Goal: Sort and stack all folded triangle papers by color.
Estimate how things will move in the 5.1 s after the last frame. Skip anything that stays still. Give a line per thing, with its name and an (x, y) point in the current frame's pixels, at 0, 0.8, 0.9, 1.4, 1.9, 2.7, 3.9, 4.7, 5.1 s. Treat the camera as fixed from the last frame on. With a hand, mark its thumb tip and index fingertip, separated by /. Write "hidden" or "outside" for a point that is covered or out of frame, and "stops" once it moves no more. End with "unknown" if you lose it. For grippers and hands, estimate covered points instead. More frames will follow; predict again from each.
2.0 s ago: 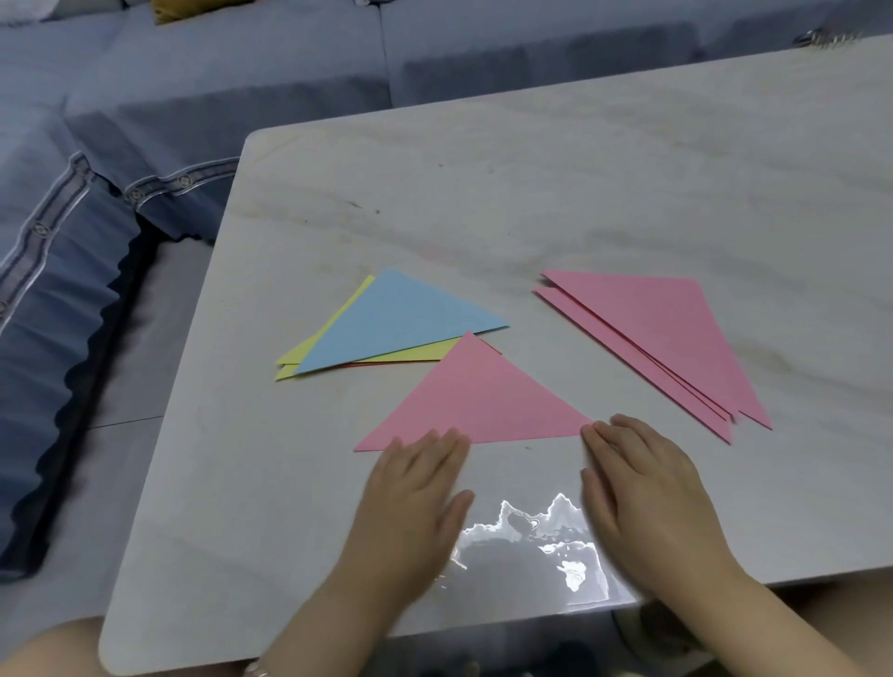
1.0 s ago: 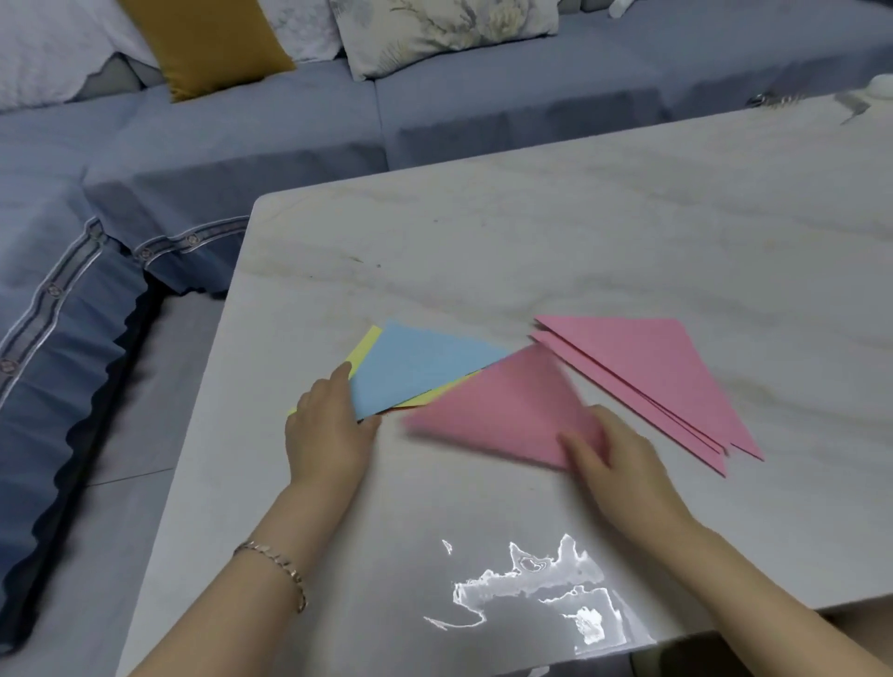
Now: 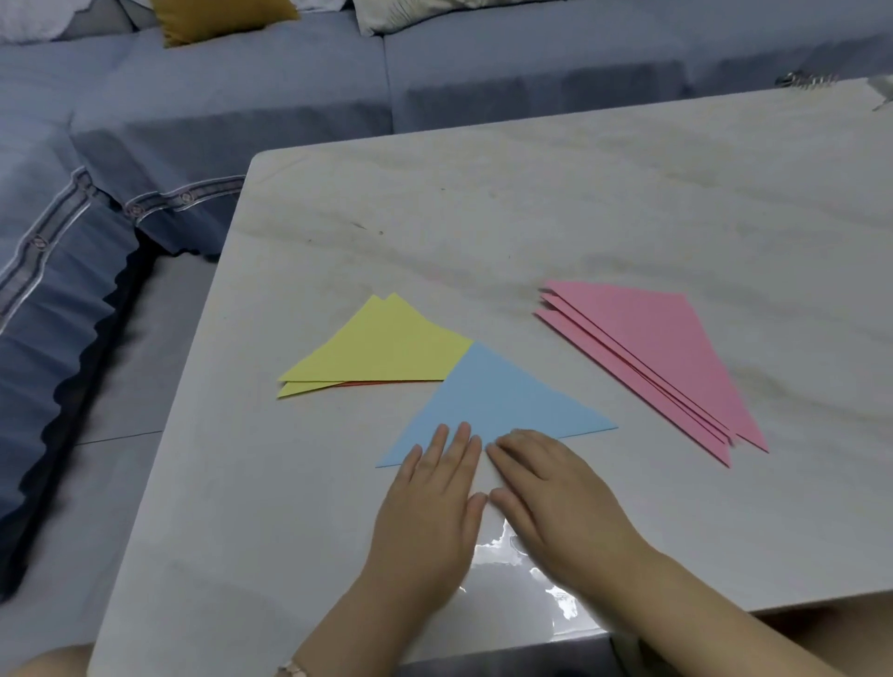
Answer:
blue paper triangle: (491, 405) (497, 405) (495, 406) (497, 403) (491, 408) (651, 293) (660, 322) stops
yellow paper triangle: (380, 348) (380, 348) (380, 348) (380, 348) (380, 348) (406, 338) (487, 423) stops
left hand: (476, 474)/(471, 444) (494, 467)/(472, 455) (535, 478)/(513, 449) (508, 479)/(493, 456) (387, 465)/(380, 497) (383, 378)/(350, 325) (452, 474)/(458, 456) (576, 521)/(559, 480) (503, 488)/(491, 474)
right hand: (494, 471)/(494, 458) (608, 454)/(617, 434) (606, 454)/(615, 436) (602, 456)/(612, 438) (558, 436)/(577, 415) (646, 343)/(700, 297) (512, 486)/(505, 473) (612, 473)/(606, 479) (614, 473)/(607, 479)

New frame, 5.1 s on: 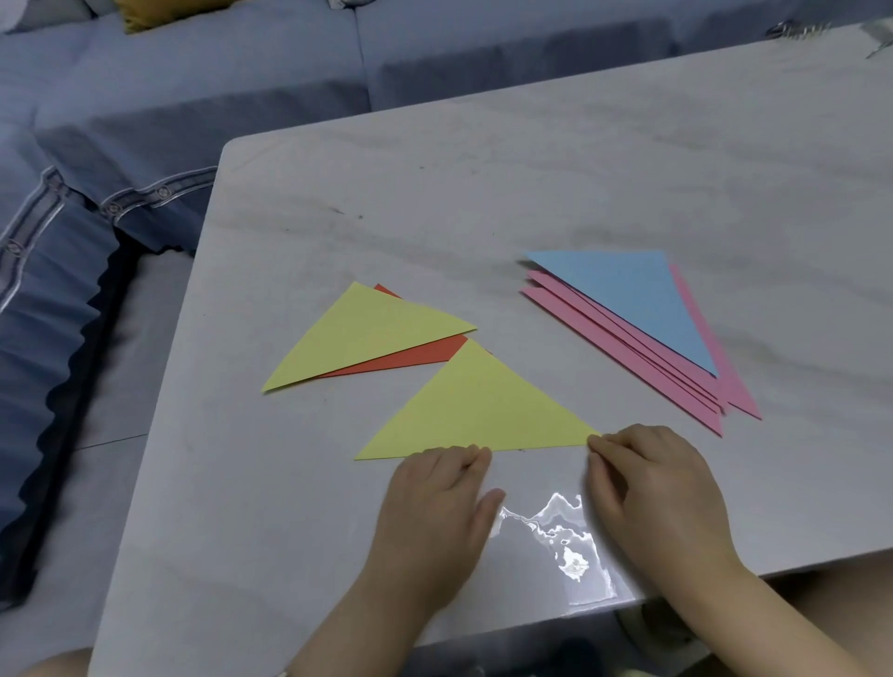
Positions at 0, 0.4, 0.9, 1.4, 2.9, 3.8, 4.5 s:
yellow paper triangle: (474, 408) (473, 409) (471, 407) (533, 371) (618, 299) stops
yellow paper triangle: (364, 332) (364, 332) (370, 326) (382, 328) (469, 384) stops
left hand: (492, 471)/(482, 458) (364, 473)/(371, 469) (353, 368)/(317, 329) (372, 372)/(324, 316) (462, 445)/(453, 424) (570, 471)/(554, 435) (438, 460)/(426, 434)
right hand: (605, 449)/(599, 456) (603, 459)/(603, 468) (486, 445)/(523, 384) (536, 420)/(579, 345) (498, 443)/(499, 438) (582, 417)/(592, 404) (581, 429)/(588, 413)

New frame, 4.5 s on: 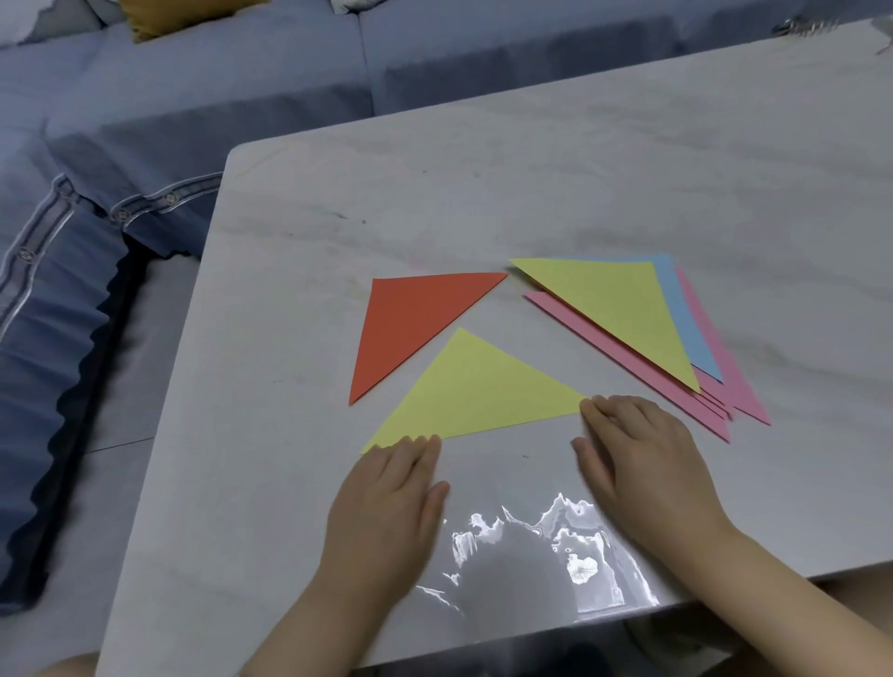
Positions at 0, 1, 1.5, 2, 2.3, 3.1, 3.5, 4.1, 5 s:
yellow paper triangle: (472, 391) (537, 392) (629, 302) (631, 314) stops
red paper triangle: (409, 318) (421, 313) (447, 371) (456, 386) (457, 386) (458, 388) (458, 390) (448, 401) (642, 308)
left hand: (441, 466)/(429, 439) (399, 365)/(368, 322) (384, 422)/(375, 376) (447, 454)/(447, 438) (449, 450)/(446, 439) (510, 450)/(497, 439) (447, 455)/(444, 435) (395, 443)/(371, 379) (574, 342)/(591, 243)
right hand: (585, 435)/(593, 418) (569, 396)/(599, 366) (635, 357)/(689, 288) (468, 465)/(466, 442) (487, 457)/(476, 449) (605, 423)/(590, 415) (603, 425)/(587, 414) (496, 435)/(517, 384) (628, 379)/(707, 294)

